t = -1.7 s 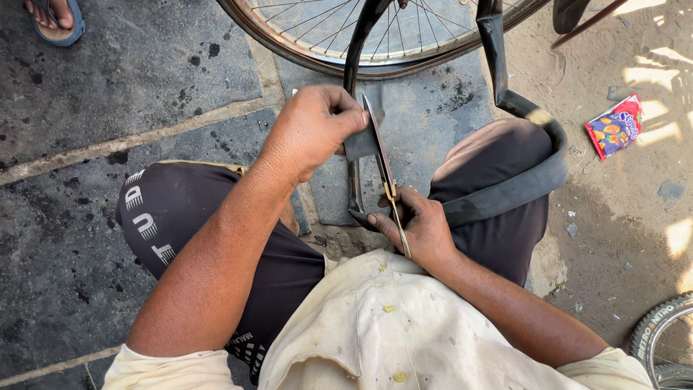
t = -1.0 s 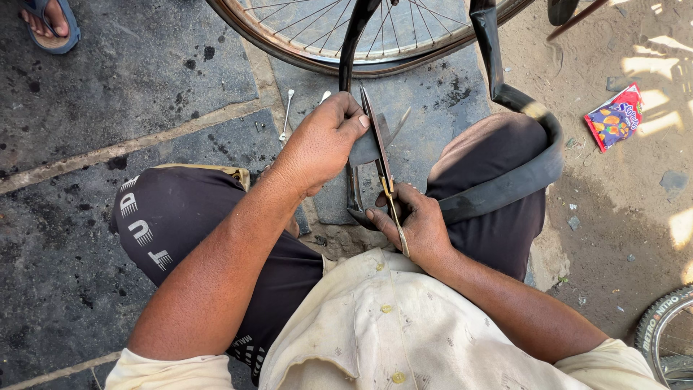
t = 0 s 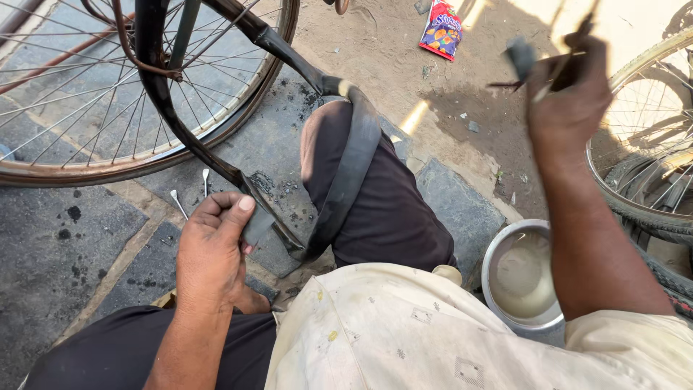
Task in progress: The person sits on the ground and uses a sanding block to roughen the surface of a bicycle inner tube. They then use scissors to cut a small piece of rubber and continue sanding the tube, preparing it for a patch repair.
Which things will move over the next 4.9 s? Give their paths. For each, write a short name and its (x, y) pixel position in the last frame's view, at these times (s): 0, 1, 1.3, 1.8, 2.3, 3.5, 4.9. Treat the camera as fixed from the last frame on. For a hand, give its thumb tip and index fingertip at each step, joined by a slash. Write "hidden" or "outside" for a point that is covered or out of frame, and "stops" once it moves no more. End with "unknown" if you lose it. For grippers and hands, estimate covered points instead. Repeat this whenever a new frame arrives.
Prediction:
metal scissors with brass handles: (565, 60) (282, 191) (277, 196) (277, 195) (283, 196) (274, 195) (282, 188)
small dark rubber patch: (257, 224) (198, 187) (195, 192) (209, 190) (215, 191) (190, 186) (192, 188)
jagged rubber offcut: (519, 61) (484, 87) stops
left hand: (249, 198)/(249, 196) (191, 182)/(193, 175) (186, 177)/(193, 175) (195, 178)/(204, 178) (203, 182)/(208, 176) (188, 176)/(168, 166) (188, 177)/(177, 170)
right hand: (522, 74)/(549, 58) (293, 225)/(294, 188) (286, 228)/(288, 193) (280, 234)/(283, 198) (285, 225)/(292, 201) (276, 235)/(284, 201) (278, 223)/(289, 200)

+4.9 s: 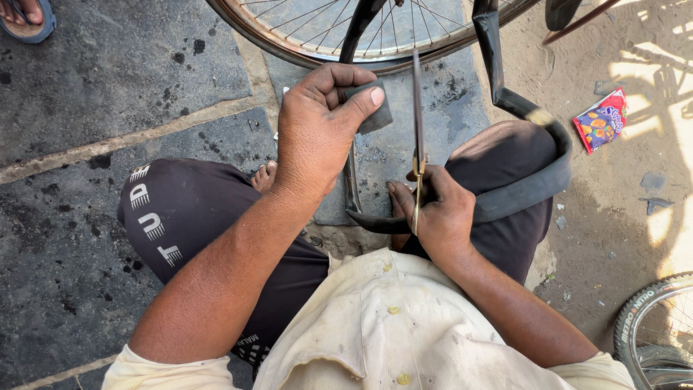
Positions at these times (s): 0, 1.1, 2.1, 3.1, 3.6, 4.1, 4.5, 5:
metal scissors with brass handles: (419, 160) (453, 164) (414, 167) (408, 164) (426, 163) (470, 143) (438, 165) (413, 167)
small dark rubber patch: (371, 107) (379, 153) (379, 108) (381, 115) (380, 141) (381, 116) (380, 111) (376, 107)
left hand: (378, 96)/(372, 83) (399, 144)/(399, 132) (380, 93)/(383, 88) (381, 102)/(383, 99) (395, 136)/(398, 130) (382, 109)/(380, 95) (380, 101)/(379, 90) (371, 87)/(375, 84)
right hand: (392, 185)/(415, 173) (453, 178)/(465, 155) (393, 195)/(418, 170) (388, 187)/(411, 175) (414, 181)/(436, 162) (444, 179)/(462, 160) (416, 196)/(436, 178) (395, 194)/(418, 172)

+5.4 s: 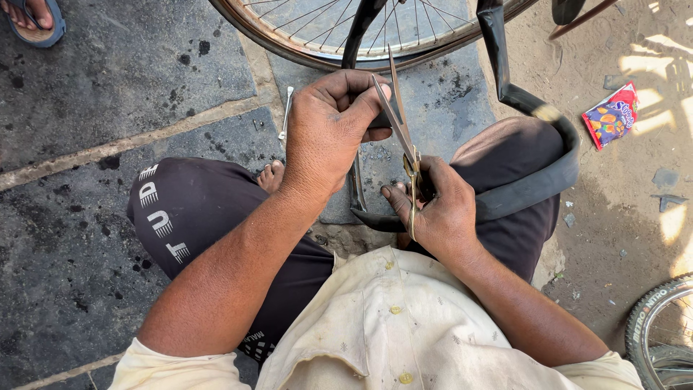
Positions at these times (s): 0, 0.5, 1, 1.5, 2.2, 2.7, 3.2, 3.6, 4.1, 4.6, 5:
metal scissors with brass handles: (412, 159) (410, 159) (409, 160) (412, 156) (486, 139) (421, 147) (440, 146) (317, 63) (187, 214) hidden hidden
small dark rubber patch: (380, 110) (382, 112) (383, 111) (386, 123) (378, 102) (379, 108) (363, 122) (349, 82) hidden hidden hidden
left hand: (383, 88)/(388, 88) (384, 90)/(387, 89) (382, 94)/(386, 90) (384, 106)/(388, 103) (389, 107)/(387, 98) (390, 104)/(393, 98) (379, 125)/(384, 114) (371, 71)/(367, 70) (180, 178)/(182, 177) (206, 197)/(201, 194) (197, 153)/(189, 151)
right hand: (385, 191)/(411, 170) (385, 189)/(408, 171) (389, 184)/(412, 171) (390, 186)/(417, 168) (466, 166)/(477, 148) (401, 178)/(426, 158) (433, 175)/(444, 147) (363, 194)/(368, 137) (484, 160)/(483, 147) unknown

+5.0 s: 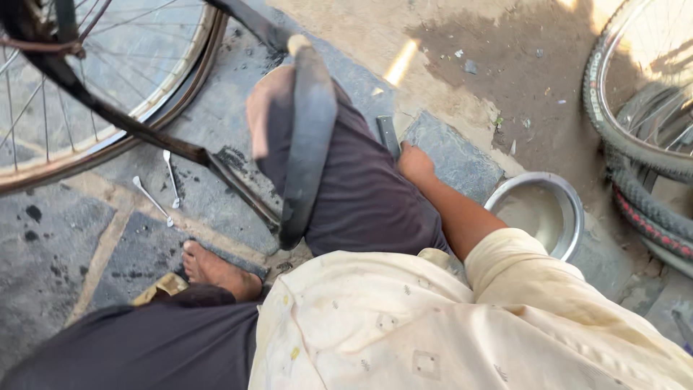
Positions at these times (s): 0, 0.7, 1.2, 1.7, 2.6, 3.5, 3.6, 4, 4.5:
small dark rubber patch: hidden (186, 206) (183, 191) (210, 261) outside (227, 203) (209, 204) (201, 207) (219, 219)
wooden sanding block wrapped in grey abrasive: (388, 136) (428, 62) (242, 126) (201, 185) (238, 186) (234, 129) (259, 238) (249, 256) (213, 193)
left hand: (110, 305)/(103, 309) (191, 205)/(196, 194) (188, 205)/(202, 199) (143, 231)/(155, 216) (26, 208)/(13, 191) (220, 216)/(213, 198) (215, 219)/(208, 198) (212, 220)/(203, 201) (219, 221)/(207, 202)
right hand: (388, 150)/(401, 136) (442, 75)/(400, 62) (258, 96)/(227, 132) (224, 161)/(215, 214) (238, 159)/(221, 161) (206, 127)/(212, 40) (209, 173)/(203, 89) (224, 218)/(206, 144) (196, 193)/(184, 112)

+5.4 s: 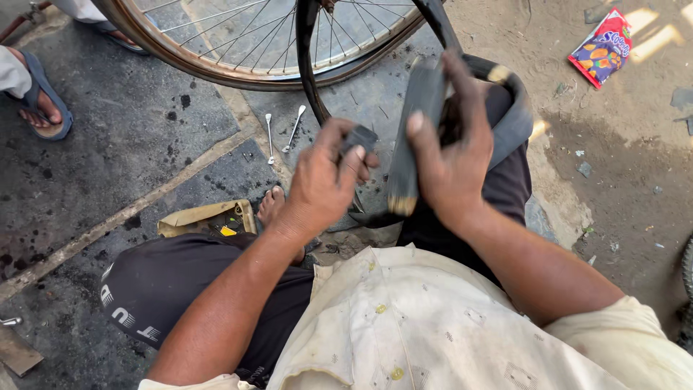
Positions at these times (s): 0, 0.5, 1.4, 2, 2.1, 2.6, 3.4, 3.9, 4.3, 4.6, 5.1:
small dark rubber patch: (360, 141) (354, 145) (381, 162) (354, 151) (369, 161) (385, 183) (384, 172) (367, 143) (371, 143) (384, 167) (363, 134)
wooden sanding block wrapped in grey abrasive: (416, 135) (384, 197) (411, 118) (388, 204) (392, 173) (414, 120) (422, 110) (406, 171) (406, 176) (424, 112) (400, 175)
left hand: (363, 158)/(365, 142) (366, 159)/(369, 145) (370, 165)/(375, 151) (357, 170)/(364, 159) (365, 170)/(367, 152) (373, 184)/(375, 159) (380, 170)/(378, 152) (369, 164)/(365, 147) (372, 167)/(368, 150) (378, 166)/(377, 147) (366, 162)/(364, 144)
right hand: (407, 125)/(438, 71) (387, 154)/(411, 99) (405, 112)/(441, 66) (387, 166)/(410, 109) (387, 156)/(408, 103) (402, 124)/(433, 73) (414, 110)/(444, 61) (409, 129)/(439, 75) (411, 133)/(440, 77) (418, 112)/(452, 65) (408, 117)/(444, 64)

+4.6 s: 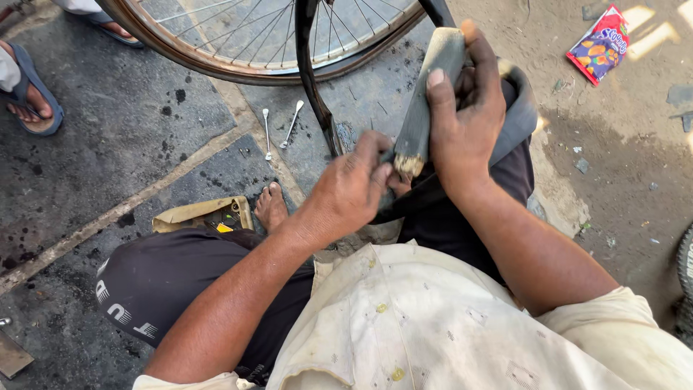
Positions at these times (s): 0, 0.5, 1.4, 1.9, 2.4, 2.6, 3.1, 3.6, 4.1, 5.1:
small dark rubber patch: (387, 159) (365, 126) (353, 117) (374, 134) (358, 113) (364, 128) (370, 138) (347, 123) (363, 143) (356, 133)
wooden sanding block wrapped in grey abrasive: (428, 103) (403, 168) (379, 151) (400, 83) (392, 135) (385, 121) (403, 99) (381, 178) (387, 152) (380, 180)
left hand: (381, 158)/(379, 140) (368, 154)/(366, 137) (361, 133)/(360, 119) (363, 137)/(360, 119) (355, 135)/(354, 125) (360, 139)/(357, 124) (362, 147)/(361, 127) (351, 152)/(358, 139) (361, 157)/(368, 132) (364, 149)/(362, 133)
right hand: (422, 102)/(456, 55) (412, 108)/(448, 55) (380, 125)/(395, 78) (397, 79)/(425, 35) (388, 113)/(413, 56) (381, 108)/(407, 60) (398, 94)/(431, 46) (380, 136)/(404, 78) (385, 133)/(405, 83) (378, 145)/(396, 89)

